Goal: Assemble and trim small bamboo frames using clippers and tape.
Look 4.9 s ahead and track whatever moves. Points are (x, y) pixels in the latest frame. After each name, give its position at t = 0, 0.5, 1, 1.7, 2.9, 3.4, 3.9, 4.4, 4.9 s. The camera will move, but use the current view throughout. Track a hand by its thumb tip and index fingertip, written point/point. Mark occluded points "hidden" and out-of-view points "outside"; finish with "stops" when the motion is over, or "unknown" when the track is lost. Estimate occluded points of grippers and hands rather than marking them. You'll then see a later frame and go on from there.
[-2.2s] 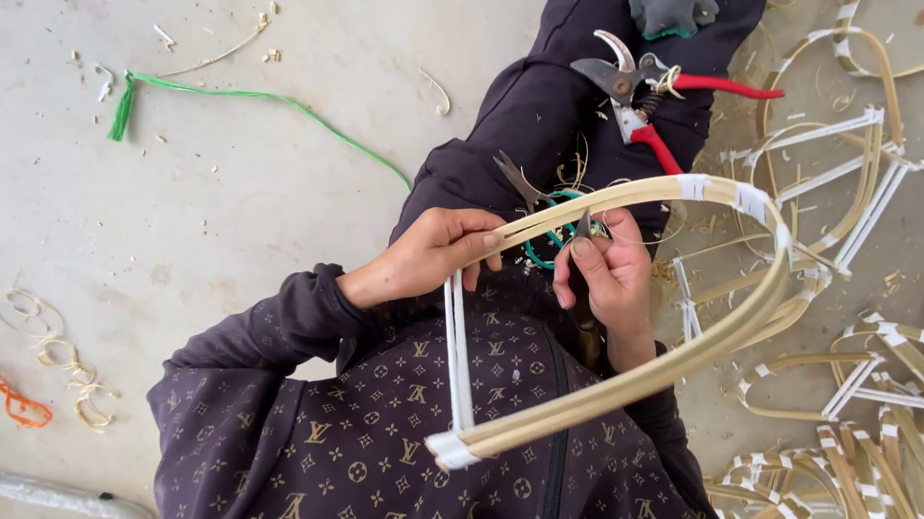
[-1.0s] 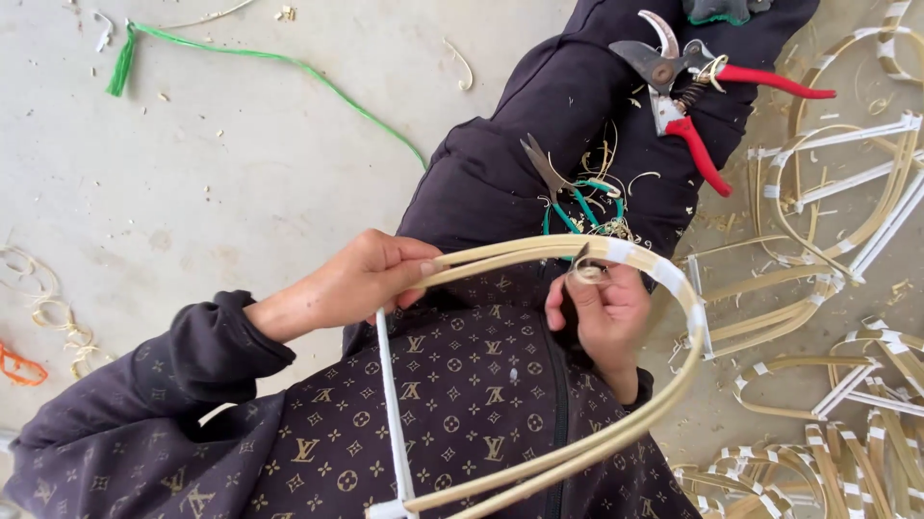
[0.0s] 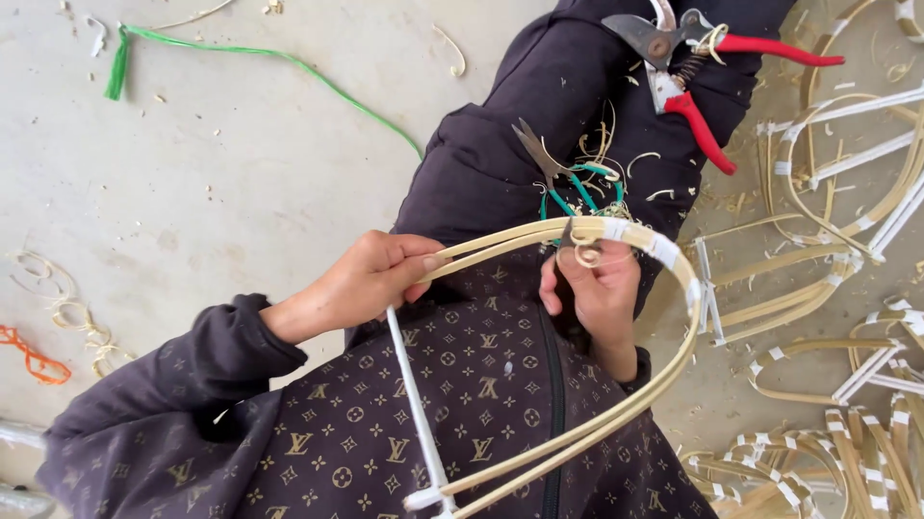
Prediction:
U-shaped bamboo frame with white taped crossbar: (537, 353) (574, 335) (570, 355) (514, 363) (475, 327) (486, 280) (409, 101) (543, 138) (565, 139)
knife with wooden handle: (569, 288) (573, 291) (558, 299) (559, 303) (550, 315) (535, 257) (591, 118) (635, 215) (607, 262)
left hand: (433, 259)/(448, 280) (467, 244)/(482, 256) (468, 253)/(492, 260) (406, 268)/(426, 277) (494, 252)/(510, 247) (497, 226)/(510, 228) (486, 184)/(499, 184) (487, 225)/(512, 204) (499, 172)/(517, 148)
right hand: (566, 252)/(564, 250) (568, 254)/(574, 224) (556, 258)/(554, 238) (562, 258)/(553, 255) (520, 255)/(508, 237) (521, 257)/(531, 205) (584, 131)/(593, 75) (615, 113)/(587, 124) (589, 154)/(546, 166)

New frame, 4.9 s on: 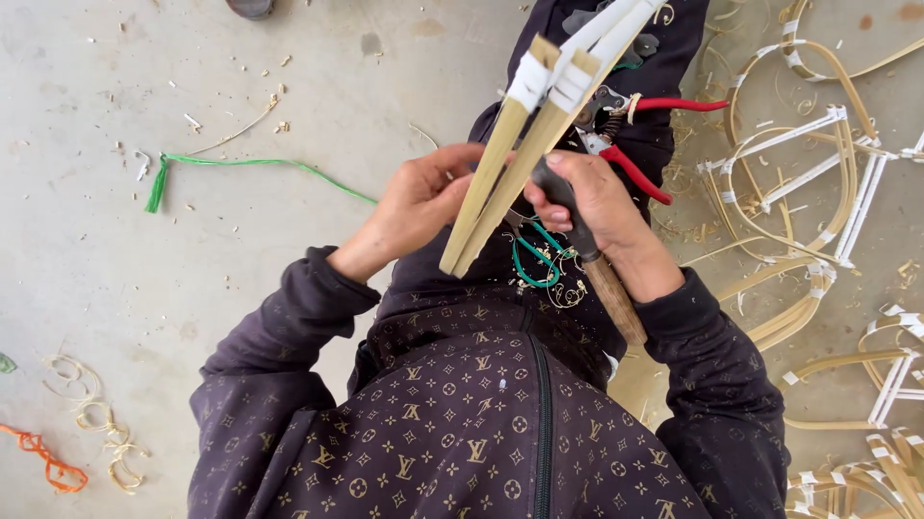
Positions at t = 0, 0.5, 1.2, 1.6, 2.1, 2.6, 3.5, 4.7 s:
U-shaped bamboo frame with white taped crossbar: (531, 144) (524, 158) (607, 203) (631, 280) (637, 298) (635, 303) (644, 257) (615, 214)
knife with wooden handle: (585, 252) (599, 247) (580, 282) (572, 300) (577, 298) (578, 298) (603, 282) (558, 305)
left hand: (475, 178)/(491, 156) (488, 213)/(499, 195) (479, 216)/(496, 184) (489, 237)/(514, 200) (485, 241)/(517, 201) (484, 241)/(515, 203) (486, 221)/(518, 203) (477, 230)/(500, 210)
right hand: (555, 155)/(520, 171) (589, 154)/(549, 128) (557, 208)/(551, 173) (549, 234)/(547, 192) (566, 232)/(553, 198) (562, 229)/(551, 195) (606, 201)/(603, 159) (524, 237)/(516, 201)

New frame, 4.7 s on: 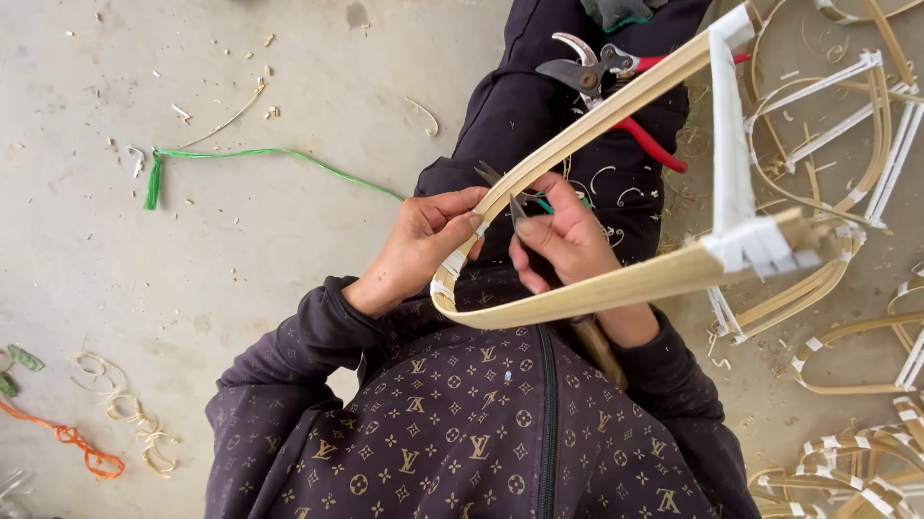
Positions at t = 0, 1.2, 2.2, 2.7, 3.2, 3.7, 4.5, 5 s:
U-shaped bamboo frame with white taped crossbar: (621, 195) (617, 206) (615, 217) (599, 216) (451, 189) (490, 218) (569, 280) (560, 263)
knife with wooden handle: (563, 293) (576, 285) (564, 291) (575, 273) (550, 191) (549, 239) (523, 295) (569, 292)
left hand: (477, 218)/(499, 196) (474, 215)/(499, 196) (477, 225)/(501, 206) (472, 231)/(497, 215) (440, 214)/(459, 200) unknown
right hand: (525, 224)/(515, 186) (534, 209)/(522, 182) (520, 224)/(505, 207) (542, 208)/(521, 190) (538, 205)/(525, 175) (544, 233)/(529, 200) (507, 257)/(505, 221) (557, 236)/(557, 205)

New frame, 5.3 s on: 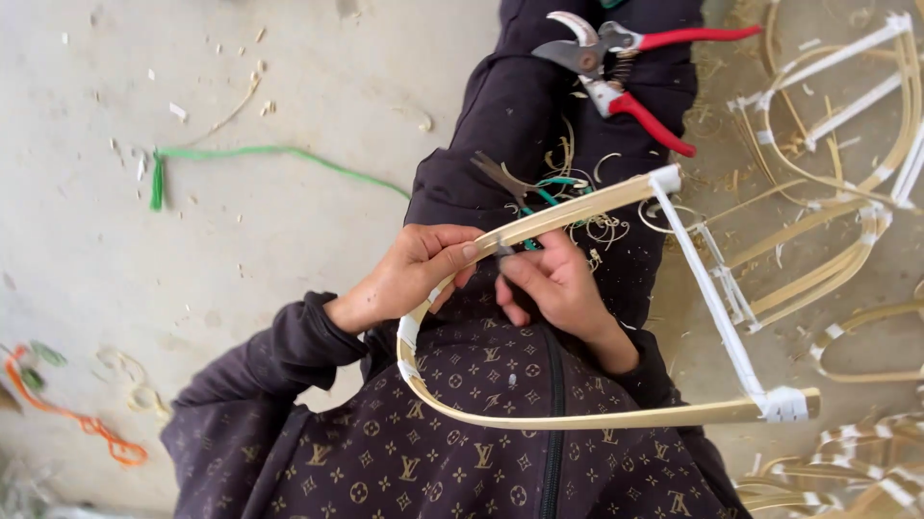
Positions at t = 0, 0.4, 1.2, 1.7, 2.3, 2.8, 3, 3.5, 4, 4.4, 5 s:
U-shaped bamboo frame with white taped crossbar: (585, 310) (565, 318) (579, 350) (561, 338) (549, 317) (476, 301) (467, 283) (471, 269) (473, 224) (430, 172) (352, 144)
knife with wooden handle: (541, 306) (592, 299) (562, 304) (613, 292) (592, 300) (518, 281) (536, 280) (538, 252) (538, 220) (586, 229) (562, 176)
left hand: (472, 248)/(496, 248) (446, 255)/(473, 255) (458, 262)/(490, 257) (446, 260)/(474, 262) (444, 261)/(468, 264) (458, 227)/(484, 226) (464, 226)/(483, 239) (463, 218)/(481, 227) (463, 204)/(480, 212) (455, 186)/(478, 193) (439, 161)/(461, 171)
right hand: (512, 263)/(506, 236) (586, 226)/(583, 196) (555, 260)/(546, 219) (611, 233)/(600, 210) (593, 216)/(592, 183) (499, 284)/(526, 243) (507, 285)/(540, 226) (515, 247)/(526, 190) (517, 213)/(512, 164) (584, 194)/(643, 106) (526, 169)/(538, 102)

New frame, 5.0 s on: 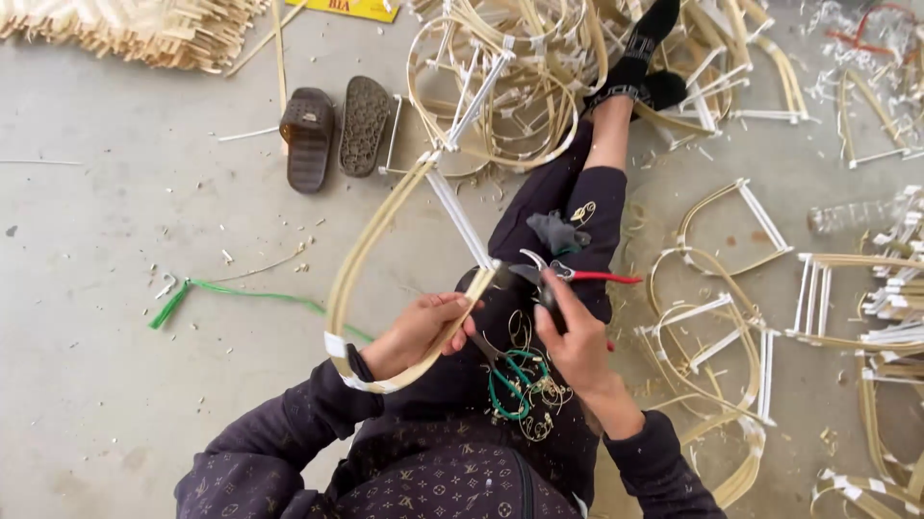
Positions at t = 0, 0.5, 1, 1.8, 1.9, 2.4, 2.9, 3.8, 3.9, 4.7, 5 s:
U-shaped bamboo frame with white taped crossbar: (404, 281) (431, 284) (520, 364) (451, 243) (477, 224) (539, 298) (547, 314) (500, 322) (458, 339) (437, 395) (445, 411)
knife with wooden handle: (560, 317) (544, 340) (544, 352) (533, 370) (503, 400) (521, 410) stops
red-handled pruning shears: (560, 284) (560, 284) (560, 284) (560, 284) (560, 284) (560, 284) (560, 284) (560, 284) (560, 284) (583, 315) (564, 325)
left hand: (463, 304)/(476, 315) (481, 291)/(495, 298) (497, 307)/(513, 305) (433, 227)/(446, 227) (418, 209)/(424, 195) (485, 335)/(494, 287) (503, 352)/(520, 302) (480, 240)/(495, 208) (477, 244)/(491, 220) (491, 312)/(509, 304) (504, 325)/(525, 318)
right hand: (532, 314)/(546, 274) (531, 306)/(538, 272) (515, 322)/(528, 276) (512, 366)/(515, 334) (494, 398)/(495, 357) (584, 292)/(586, 267) (584, 296)/(574, 287) (539, 375)/(550, 335) (517, 364)/(540, 301) (566, 343)/(575, 293) (574, 350)/(590, 307)

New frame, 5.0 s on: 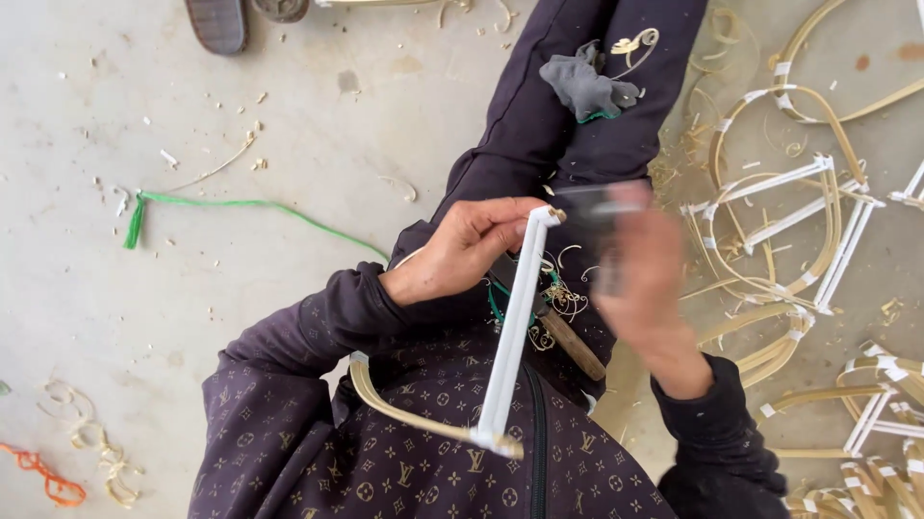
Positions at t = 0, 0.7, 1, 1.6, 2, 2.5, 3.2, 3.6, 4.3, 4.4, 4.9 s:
U-shaped bamboo frame with white taped crossbar: (455, 339) (445, 343) (432, 329) hidden hidden hidden hidden hidden hidden hidden hidden
red-handled pruning shears: (606, 231) (578, 263) (568, 241) (554, 252) stops
U-shaped bamboo frame with white taped crossbar: (783, 161) (783, 161) (783, 161) (783, 161) (765, 164) (685, 152) (707, 241) (653, 156) (536, 219) (530, 217) (373, 203)
left hand: (524, 225)/(552, 211) (520, 242)/(546, 226) (509, 238)/(536, 229) outside (430, 114)/(446, 90) (589, 190)/(622, 167) (541, 334)/(577, 321) (484, 151)/(491, 66) (502, 94)/(518, 48) (505, 89)/(514, 24) (381, 86)/(398, 55)
right hand: (618, 245)/(647, 191) (562, 271)/(573, 209) (557, 245)/(570, 222) (599, 183)/(630, 143) (689, 168)/(698, 156) (621, 282)/(613, 265) (634, 203)/(642, 191) (633, 261)/(665, 239) (486, 367)/(507, 351) (488, 362)/(508, 347) (602, 248)/(616, 207)

